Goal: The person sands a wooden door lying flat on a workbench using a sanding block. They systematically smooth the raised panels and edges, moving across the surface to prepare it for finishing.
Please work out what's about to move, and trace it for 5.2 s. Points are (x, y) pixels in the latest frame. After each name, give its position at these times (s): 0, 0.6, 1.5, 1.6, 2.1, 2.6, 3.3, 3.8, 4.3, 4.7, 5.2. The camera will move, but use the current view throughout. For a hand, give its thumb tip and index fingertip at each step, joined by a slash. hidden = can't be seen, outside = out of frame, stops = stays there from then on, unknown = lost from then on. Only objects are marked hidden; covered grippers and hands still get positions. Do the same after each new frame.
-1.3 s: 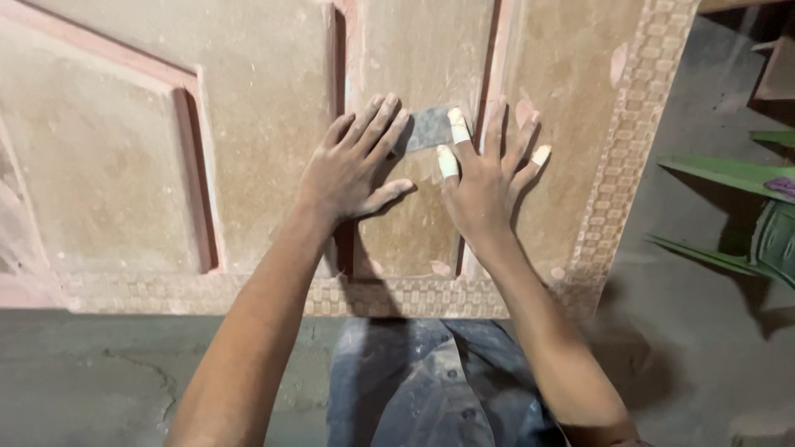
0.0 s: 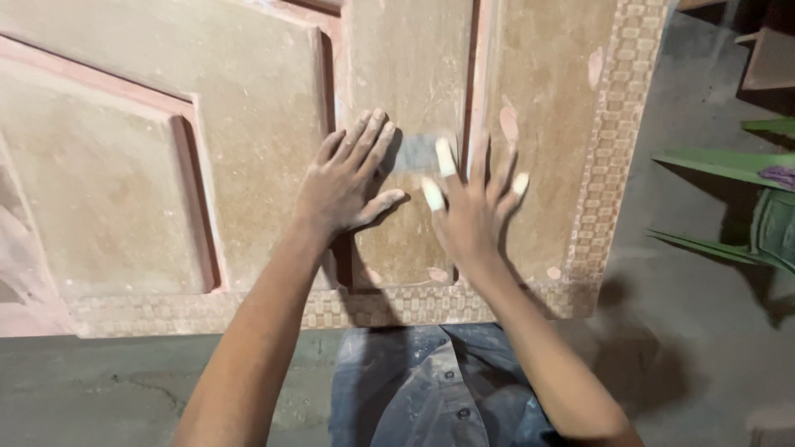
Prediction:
small gray sandpaper piece: (426, 153) (426, 136) (424, 161) (424, 189) (422, 186) (355, 205) (354, 227) (327, 234) (355, 231) (428, 231) (329, 227)
left hand: (407, 196)/(387, 123) (405, 199)/(387, 126) (404, 192)/(382, 118) (403, 191)/(384, 119) (389, 184)/(372, 120) (406, 232)/(382, 186) (395, 259)/(356, 219) (380, 271)/(336, 220) (398, 271)/(368, 217) (423, 284)/(431, 236) (318, 269)/(345, 231)
right hand: (425, 187)/(441, 146) (443, 194)/(439, 156) (433, 191)/(453, 144) (431, 227)/(453, 181) (420, 222)/(440, 184) (494, 222)/(513, 185) (483, 194)/(506, 158) (482, 196)/(506, 160) (479, 194)/(500, 156) (477, 192)/(497, 157) (415, 225)/(460, 192)

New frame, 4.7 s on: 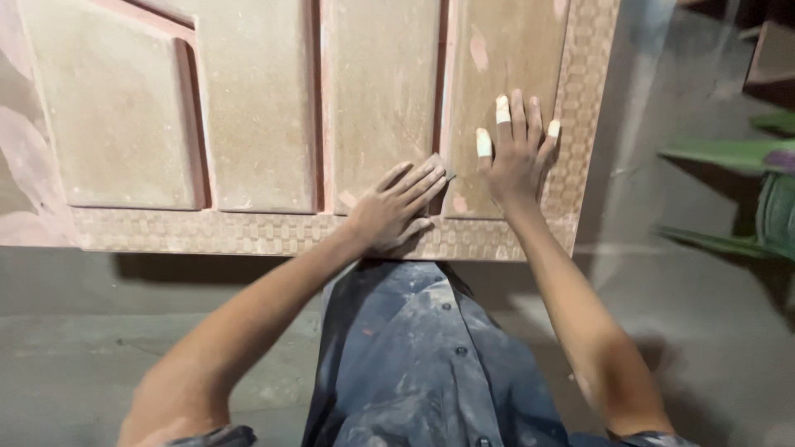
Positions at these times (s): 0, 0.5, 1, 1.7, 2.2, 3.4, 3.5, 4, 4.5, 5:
small gray sandpaper piece: (434, 175) (337, 164) (385, 145) (417, 157) (422, 152) (413, 128) (398, 131) (411, 126) (428, 113) (432, 96)
left hand: (427, 228)/(436, 180) (325, 205)/(353, 170) (350, 180)/(384, 151) (387, 170)/(414, 134) (393, 137)/(403, 92) (378, 124)/(389, 83) (381, 122)/(390, 79) (377, 125)/(386, 82) (376, 121)/(388, 78) (375, 118)/(388, 76)
right hand: (484, 140)/(506, 104) (421, 172)/(467, 141) (388, 170)/(436, 152) (414, 177)/(435, 150) (412, 174)/(444, 146) (394, 150)/(437, 131) (383, 155)/(413, 140) (387, 165)/(419, 141) (389, 156)/(431, 132) (395, 143)/(443, 122)

